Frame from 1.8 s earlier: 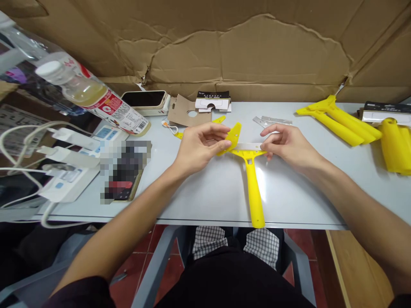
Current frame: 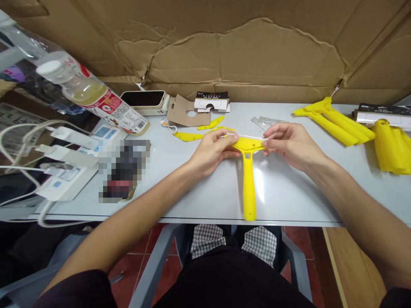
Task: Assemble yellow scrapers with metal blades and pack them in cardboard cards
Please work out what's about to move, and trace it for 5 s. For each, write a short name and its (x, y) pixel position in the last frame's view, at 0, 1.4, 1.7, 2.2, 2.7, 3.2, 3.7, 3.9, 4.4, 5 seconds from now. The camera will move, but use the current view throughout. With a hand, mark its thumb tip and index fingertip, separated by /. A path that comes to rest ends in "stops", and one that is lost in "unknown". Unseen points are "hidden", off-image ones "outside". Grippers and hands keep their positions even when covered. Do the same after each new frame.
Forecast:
yellow scraper handle: (249, 175) (253, 177) (250, 175) (247, 173) (249, 175) (258, 187) (257, 187) (257, 187) (253, 168) (246, 167)
yellow clamp plate: (248, 145) (249, 146) (247, 144) (243, 142) (244, 145) (253, 155) (251, 156) (250, 157) (245, 136) (249, 134)
metal scraper blade: (249, 138) (249, 139) (248, 138) (243, 136) (245, 138) (242, 147) (242, 148) (241, 147) (244, 129) (251, 128)
small silver screw: hidden hidden hidden hidden hidden hidden (244, 156) (241, 151) (233, 137) (240, 133)
left hand: (243, 138)/(238, 137) (240, 142)/(239, 148) (234, 142)/(235, 147) (231, 141)/(232, 145) (232, 142)/(234, 147) (247, 150)/(246, 158) (246, 150)/(246, 158) (245, 149)/(246, 157) (238, 134)/(235, 141) (242, 142)/(233, 124)
right hand: (257, 146)/(265, 137) (257, 145)/(268, 134) (268, 132)/(272, 133) (283, 149)/(274, 151) (276, 154)/(269, 159) (252, 154)/(249, 158) (258, 153)/(245, 156) (262, 155)/(244, 158) (245, 149)/(247, 140) (244, 148)/(243, 144)

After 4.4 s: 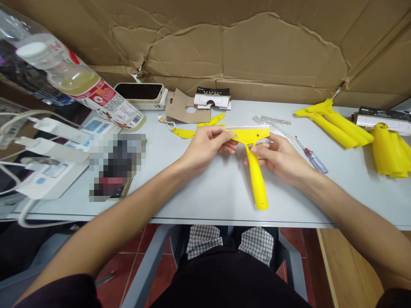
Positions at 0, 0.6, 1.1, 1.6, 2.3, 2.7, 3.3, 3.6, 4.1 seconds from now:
yellow scraper handle: (255, 169) (247, 167) (242, 170) (240, 172) (239, 169) (238, 167) (239, 163) (240, 161) (241, 153)
yellow clamp plate: (247, 135) (252, 133) (255, 137) (257, 139) (257, 139) (256, 138) (258, 139) (259, 139) (255, 141)
metal scraper blade: (247, 127) (254, 127) (256, 130) (259, 132) (259, 131) (258, 131) (260, 132) (262, 132) (259, 135)
left hand: (241, 133)/(237, 140) (245, 141)/(235, 122) (254, 162)/(250, 136) (249, 164)/(249, 137) (246, 161)/(255, 136) (246, 161)/(245, 129) (245, 161)/(251, 135) (245, 159)/(252, 136) (234, 156)/(246, 134)
right hand: (248, 149)/(249, 139) (247, 148)/(245, 143) (244, 154)/(244, 143) (242, 155)/(243, 144) (243, 154)/(245, 148) (243, 153)/(244, 144) (240, 153)/(243, 144) (241, 152)/(243, 144) (270, 131)/(264, 134)

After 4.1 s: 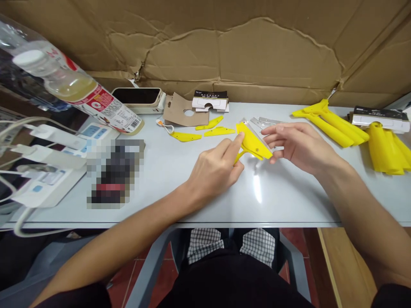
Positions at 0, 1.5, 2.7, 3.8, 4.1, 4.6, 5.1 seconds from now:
yellow scraper handle: (240, 155) (246, 160) (247, 160) (222, 168) (216, 162) (217, 163) (219, 165)
yellow clamp plate: (254, 143) (257, 153) (255, 151) (243, 138) (233, 128) (234, 130) (237, 133)
metal scraper blade: (258, 137) (259, 144) (258, 142) (248, 130) (235, 120) (236, 122) (239, 125)
left hand: (233, 158)/(245, 136) (233, 164)/(247, 144) (236, 163)/(248, 146) (244, 162)/(241, 155) (235, 150)/(226, 150) (234, 150)/(227, 150) (237, 153)/(230, 157)
right hand: (269, 132)/(263, 135) (251, 152)/(257, 149) (249, 148)/(255, 149) (280, 114)/(275, 134) (283, 136)/(277, 137) (274, 149)/(270, 153) unknown

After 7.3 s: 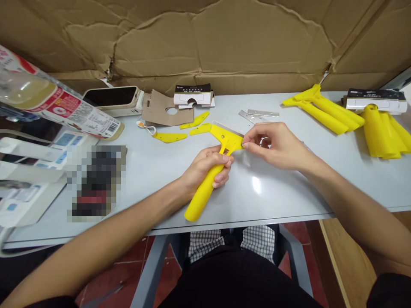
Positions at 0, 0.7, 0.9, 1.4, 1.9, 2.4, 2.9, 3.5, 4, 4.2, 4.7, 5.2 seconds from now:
yellow scraper handle: (214, 172) (210, 170) (201, 164) (201, 165) (204, 167) (206, 168) (211, 170) (209, 170) stops
yellow clamp plate: (227, 139) (226, 136) (213, 125) (214, 125) (218, 130) (220, 132) (223, 134) (221, 133) stops
metal scraper blade: (229, 129) (227, 127) (214, 116) (214, 116) (219, 122) (221, 123) (224, 125) (222, 124) (221, 123) stops
clear-handled screwdriver: (312, 160) (312, 160) (312, 160) (297, 135) (247, 144) (251, 146) (244, 142) (232, 149) hidden hidden (229, 138) (232, 137)
small silver screw: (222, 137) (216, 133) (204, 124) (204, 123) (210, 128) (213, 129) (218, 132) (214, 131) (212, 130) stops
small silver screw: (242, 145) (238, 141) (227, 129) (226, 131) (232, 135) (234, 137) (235, 139) (231, 138) (230, 138) stops
left hand: (234, 159)/(227, 165) (229, 156)/(222, 160) (219, 147)/(212, 152) (219, 146)/(213, 151) (224, 151)/(218, 155) (226, 153)/(221, 156) (230, 155)/(227, 152) (229, 153)/(223, 154) (227, 153)/(221, 156) stops
right hand: (245, 146)/(245, 148) (253, 131)/(262, 135) (295, 139)/(305, 134) (291, 133)/(294, 133) (261, 146)/(258, 148) (262, 145)/(258, 148) (263, 138)/(259, 139) (266, 144)/(254, 145) (268, 140)/(254, 135) (270, 136)/(254, 127) (272, 136)/(269, 128) (273, 130)/(273, 129)

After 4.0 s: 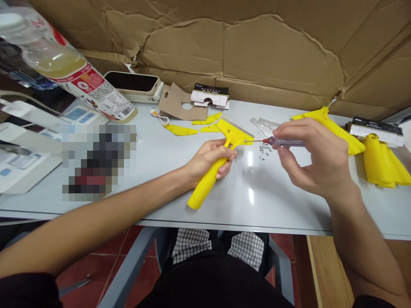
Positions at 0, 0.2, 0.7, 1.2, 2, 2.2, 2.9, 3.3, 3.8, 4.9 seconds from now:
right hand: (282, 149)/(271, 142) (283, 146)/(272, 135) (284, 146)/(284, 138) (287, 141)/(287, 140) (285, 147)/(287, 138) (285, 150)/(286, 142) (282, 146)/(286, 144) (284, 152)/(289, 145) (283, 152)/(287, 143) (283, 149)/(284, 141)

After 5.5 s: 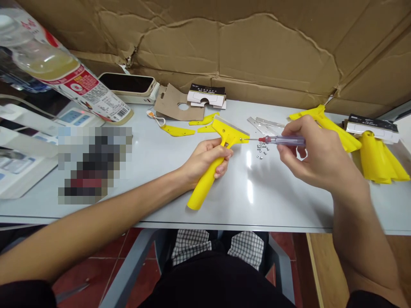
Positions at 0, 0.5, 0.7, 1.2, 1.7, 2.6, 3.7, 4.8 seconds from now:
yellow scraper handle: (213, 166) (214, 167) (212, 168) (213, 167) (214, 168) (215, 167) (227, 160) (226, 168)
clear-handled screwdriver: (276, 139) (279, 139) (277, 140) (276, 141) (278, 140) (273, 146) (305, 147) hidden
left hand: (234, 154)/(227, 155) (235, 155)/(227, 157) (235, 154)/(227, 156) (235, 154)/(227, 157) (235, 154)/(228, 157) (236, 154)/(228, 151) (238, 156)/(217, 113) (241, 163)/(235, 148)
right hand: (283, 146)/(280, 139) (281, 148)/(284, 139) (280, 145)/(285, 142) (281, 149)/(282, 143) (279, 141)/(284, 141) (272, 149)/(266, 141) (299, 151)/(300, 147) (270, 140)/(262, 143)

